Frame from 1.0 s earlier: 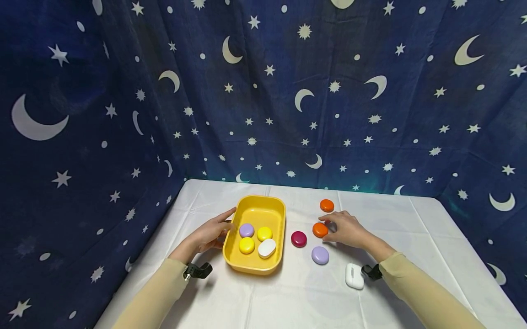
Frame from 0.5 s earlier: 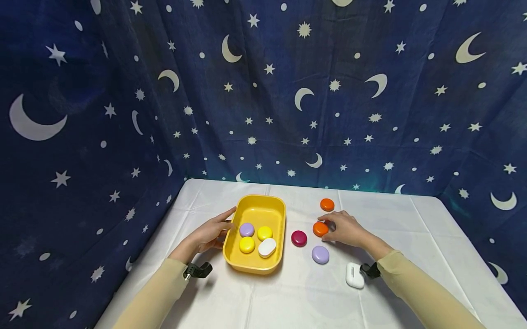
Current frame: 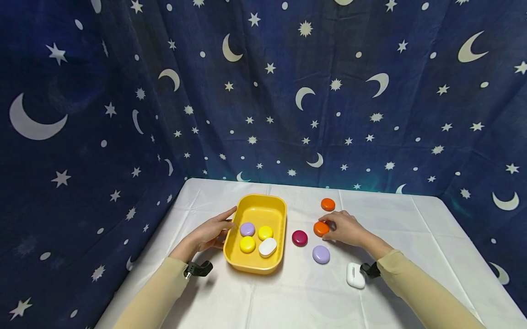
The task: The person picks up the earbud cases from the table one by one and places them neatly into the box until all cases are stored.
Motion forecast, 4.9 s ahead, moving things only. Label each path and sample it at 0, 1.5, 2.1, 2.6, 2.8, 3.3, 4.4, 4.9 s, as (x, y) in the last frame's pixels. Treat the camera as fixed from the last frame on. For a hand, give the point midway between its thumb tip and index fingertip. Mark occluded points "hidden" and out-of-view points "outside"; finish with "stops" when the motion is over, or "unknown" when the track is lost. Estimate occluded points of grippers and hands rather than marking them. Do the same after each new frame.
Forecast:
round orange earbud case: (321, 228) (300, 208) (276, 211) (274, 215) (274, 217) stops
right hand: (323, 232) (301, 209) (278, 213) (274, 218) (275, 219) (276, 218) (304, 211) (318, 222)

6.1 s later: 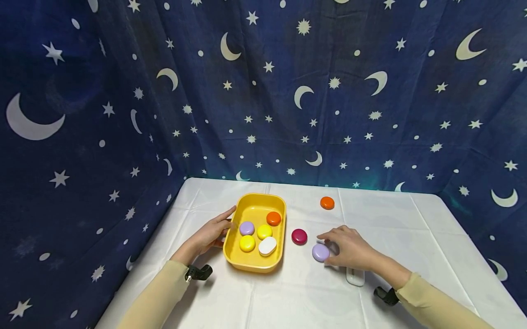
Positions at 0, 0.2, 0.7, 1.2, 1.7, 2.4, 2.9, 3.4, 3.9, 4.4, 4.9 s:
round lavender earbud case: (320, 252) (320, 252) (321, 252) (321, 252) (321, 252) (306, 223) (278, 213) (262, 215) (258, 216) (253, 212) (253, 212)
right hand: (324, 253) (324, 254) (323, 256) (322, 257) (322, 257) (307, 226) (280, 217) (263, 218) (258, 218) (262, 215) (272, 209)

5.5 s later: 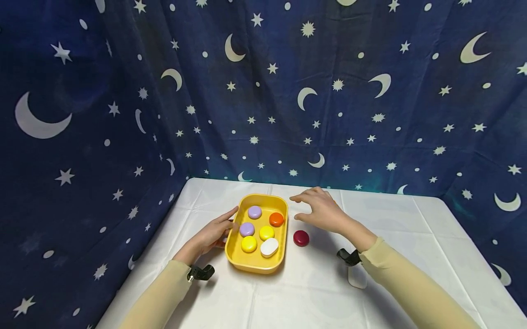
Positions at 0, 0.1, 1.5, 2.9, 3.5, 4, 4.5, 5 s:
round magenta earbud case: (301, 238) (301, 238) (301, 238) (305, 217) (280, 208) (264, 214) (260, 218) (262, 221)
right hand: (294, 209) (298, 211) (303, 241) (306, 219) (281, 211) (266, 217) (260, 219) (266, 215)

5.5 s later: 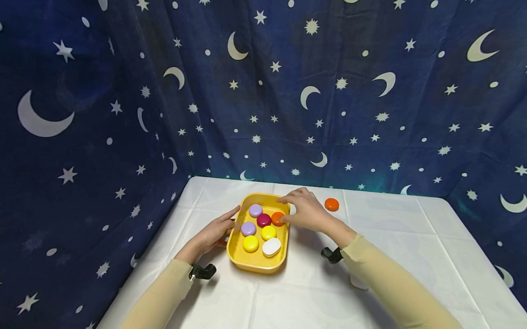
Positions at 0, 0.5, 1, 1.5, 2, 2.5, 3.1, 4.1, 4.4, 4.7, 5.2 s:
white rectangular earbud case: (358, 281) (358, 281) (358, 281) (358, 281) (358, 281) (360, 276) (359, 275) (314, 236) (294, 226) (281, 222) (258, 237)
right hand: (280, 212) (308, 216) (335, 238) (357, 259) (364, 276) (362, 279) (361, 280) (317, 240) (295, 229) (282, 225) (258, 238)

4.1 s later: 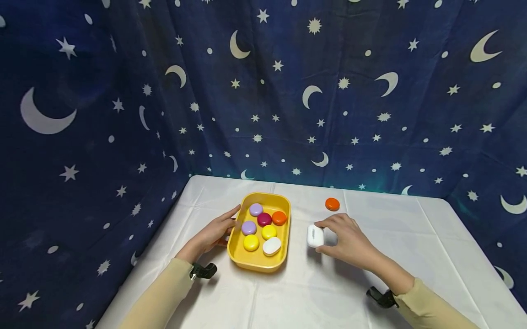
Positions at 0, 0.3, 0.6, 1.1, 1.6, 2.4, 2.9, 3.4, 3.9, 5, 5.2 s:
white rectangular earbud case: (315, 236) (295, 226) (282, 222) (258, 236) (260, 260) stops
right hand: (318, 239) (296, 228) (283, 224) (259, 237) (258, 235) (301, 212) (331, 200) (345, 192) (338, 198) (336, 204) (335, 204)

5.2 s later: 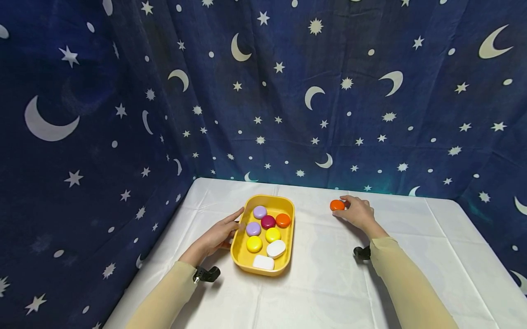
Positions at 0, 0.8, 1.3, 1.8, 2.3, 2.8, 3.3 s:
round orange earbud case: (338, 206) (338, 206) (335, 202) (321, 198) (301, 202) (286, 210) (282, 220)
right hand: (340, 206) (341, 208) (338, 203) (323, 199) (303, 204) (289, 211) (285, 218)

